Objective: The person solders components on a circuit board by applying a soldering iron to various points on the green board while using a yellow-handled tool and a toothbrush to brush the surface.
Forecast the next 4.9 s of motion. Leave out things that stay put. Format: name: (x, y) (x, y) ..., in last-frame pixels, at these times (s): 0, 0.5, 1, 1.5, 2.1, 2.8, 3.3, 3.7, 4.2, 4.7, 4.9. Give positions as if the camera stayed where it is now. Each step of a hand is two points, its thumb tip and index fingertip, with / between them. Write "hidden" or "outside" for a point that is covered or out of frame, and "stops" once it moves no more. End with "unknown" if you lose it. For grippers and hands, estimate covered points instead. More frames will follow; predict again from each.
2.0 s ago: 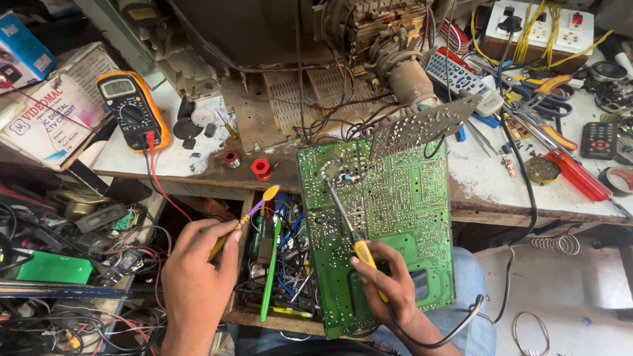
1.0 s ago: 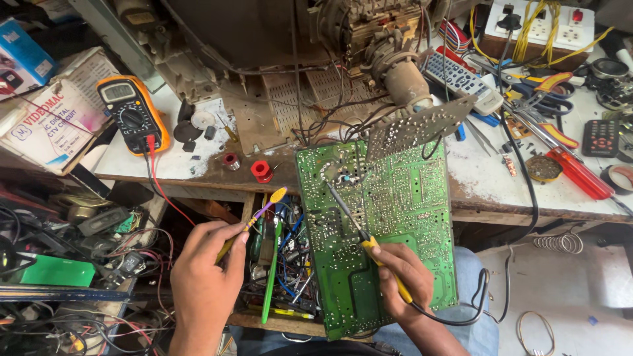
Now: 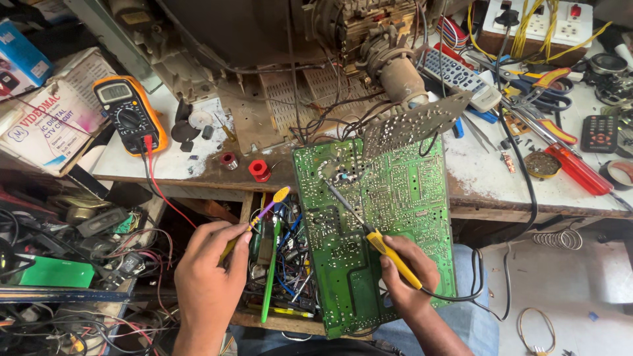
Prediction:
yellow-handled soldering iron: (374, 237) (371, 239) (383, 240) (383, 236) (384, 229) (373, 226) (366, 225) (366, 223) (403, 238) (384, 235) (393, 238)
yellow and purple toothbrush: (255, 222) (273, 217) (280, 205) (246, 226) (250, 232) (253, 225) (276, 209) (296, 190) (254, 225) (240, 221) (244, 228)
left hand: (245, 237)/(241, 224) (263, 234)/(261, 221) (272, 218)/(273, 212) (239, 244)/(235, 230) (244, 249)/(240, 237) (246, 242)/(243, 229) (265, 224)/(264, 211) (286, 203)/(285, 188) (237, 243)/(247, 231) (241, 244)/(233, 223) (247, 250)/(240, 233)
right hand: (385, 257)/(389, 238) (379, 258)/(383, 242) (390, 261)/(395, 247) (396, 257)/(396, 236) (399, 249)/(395, 228) (384, 250)/(376, 219) (376, 251)/(369, 220) (373, 250)/(367, 221) (417, 257)/(411, 237) (394, 256)/(395, 237) (403, 254)/(403, 236)

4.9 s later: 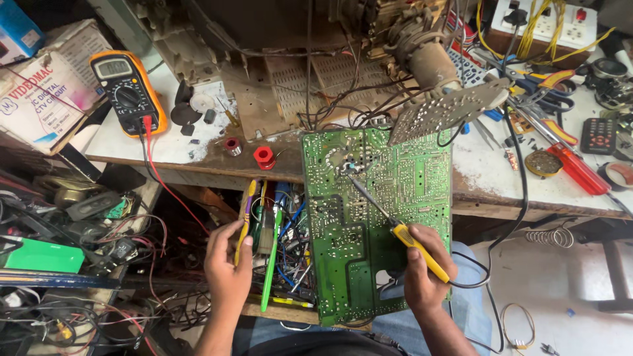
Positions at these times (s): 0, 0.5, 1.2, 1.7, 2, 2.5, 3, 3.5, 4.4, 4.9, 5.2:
yellow and purple toothbrush: (246, 218) (250, 218) (251, 219) (251, 218) (252, 218) (252, 217) (252, 218) (253, 218) (279, 199) (289, 195) (214, 191)
left hand: (249, 240)/(242, 223) (252, 239)/(245, 223) (253, 239)/(247, 222) (253, 239)/(246, 223) (255, 238)/(247, 222) (254, 239)/(247, 221) (255, 240)/(248, 222) (254, 238)/(247, 222) (274, 214)/(270, 202) (282, 201)/(279, 198) (207, 206)/(197, 194)
right hand: (411, 248)/(411, 230) (407, 246)/(409, 229) (399, 247)/(401, 231) (398, 247)/(402, 233) (395, 247)/(397, 236) (394, 247)/(397, 235) (398, 245)/(400, 232) (396, 245)/(398, 232) (394, 246)/(398, 233) (413, 251)/(411, 236) (419, 248)/(422, 228)

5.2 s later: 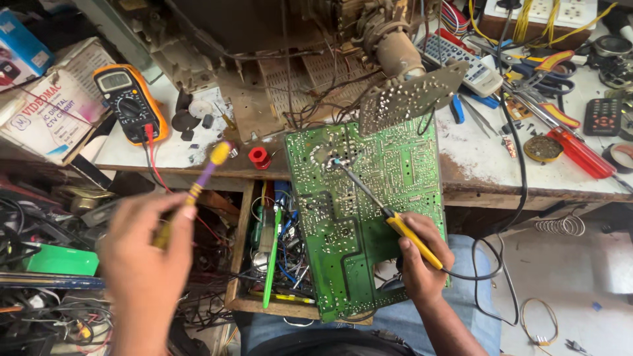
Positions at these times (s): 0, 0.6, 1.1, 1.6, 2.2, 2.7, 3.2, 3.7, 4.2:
yellow-handled soldering iron: (396, 221) (376, 207) (373, 205) (360, 214) (361, 211) (368, 211) (389, 212) (493, 224) (561, 193)
yellow and purple toothbrush: (194, 192) (242, 239) (244, 236) (247, 238) (248, 234) (301, 162) (226, 211) (255, 218) (259, 226)
left hand: (187, 207)/(177, 196) (244, 257)/(236, 243) (245, 255)/(236, 241) (248, 255)/(240, 241) (250, 246)/(242, 234) (292, 171)/(293, 163) (219, 234)/(217, 210) (252, 255)/(252, 239) (252, 260)/(257, 246)
right hand: (404, 241)/(407, 221) (383, 224)/(386, 208) (380, 223)/(383, 208) (362, 229)/(363, 219) (363, 228)/(362, 218) (367, 228)/(368, 217) (391, 231)/(397, 219) (477, 248)/(475, 233) (564, 208)/(576, 194)

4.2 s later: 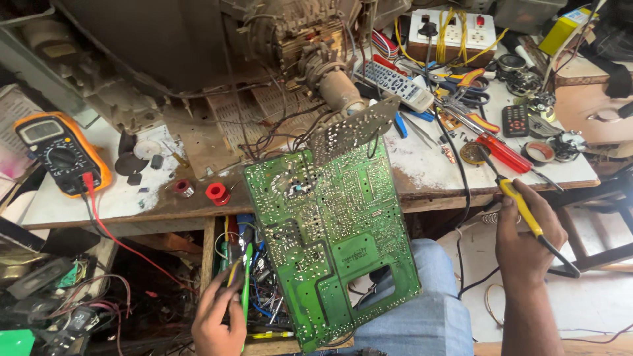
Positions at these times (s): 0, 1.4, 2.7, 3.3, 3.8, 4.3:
yellow-handled soldering iron: (506, 187) (439, 188) (436, 189) (412, 150) (479, 161) (570, 187)
yellow and purple toothbrush: (237, 259) (240, 289) stops
large green circuit board: (331, 240) (331, 240) (331, 240) (340, 239) (365, 256) (421, 295)
small yellow screwdriver: (178, 157) (178, 157) hidden (233, 181) (230, 243) (218, 355)
red plastic spool: (218, 194) (218, 194) (172, 182) (162, 187) stops
left hand: (235, 296)/(239, 280) (184, 239)/(177, 225) (177, 168)/(186, 155) (226, 183)/(227, 175) (219, 258)/(221, 237) outside/(197, 336)
right hand: (512, 200)/(519, 186) (438, 213)/(443, 199) (430, 214)/(436, 198) (386, 178)/(404, 154) (451, 184)/(481, 168) (520, 233)/(523, 229)

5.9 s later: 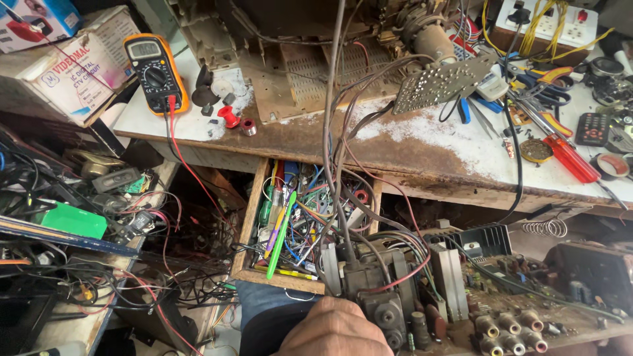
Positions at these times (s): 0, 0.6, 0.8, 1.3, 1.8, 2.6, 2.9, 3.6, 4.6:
yellow-handled soldering iron: hidden hidden outside (534, 214) (538, 200) (524, 180) (551, 182) (578, 186) (426, 232)
large green circuit board: (473, 314) (473, 298) (475, 291) (431, 278) (424, 263) (412, 216) (416, 209) (421, 206) (419, 197)
small yellow screwdriver: hidden hidden hidden (313, 342) (325, 341) (357, 139) (377, 143) (371, 141) (366, 138)
left hand: outside outside/(398, 354) outside/(411, 348) (346, 329)/(315, 312) (358, 323)/(345, 308) (362, 146)/(362, 141) (385, 152)/(381, 147) (378, 151)/(377, 147) (374, 146)/(370, 145)
right hand: (586, 289)/(581, 271) (597, 303)/(588, 276) (599, 305)/(587, 276) (535, 258)/(506, 239) (501, 246)/(514, 233) (488, 189)/(507, 186) (552, 188)/(566, 178) (582, 196)/(590, 185) (439, 249)/(440, 232)

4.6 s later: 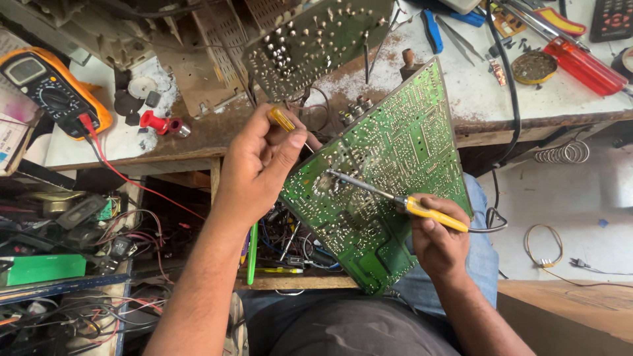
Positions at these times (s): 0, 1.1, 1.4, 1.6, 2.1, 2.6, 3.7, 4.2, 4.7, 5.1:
yellow-handled soldering iron: (410, 205) (406, 203) (406, 203) (406, 203) (405, 200) (405, 200) (405, 201) (398, 207) stops
right hand: (429, 224)/(427, 201) (424, 220)/(420, 198) (424, 220)/(420, 198) (423, 220)/(420, 198) (422, 217)/(417, 196) (421, 218)/(416, 196) (420, 218)/(416, 196) (415, 226)/(413, 203) (410, 230)/(412, 208) (409, 231)/(414, 211)

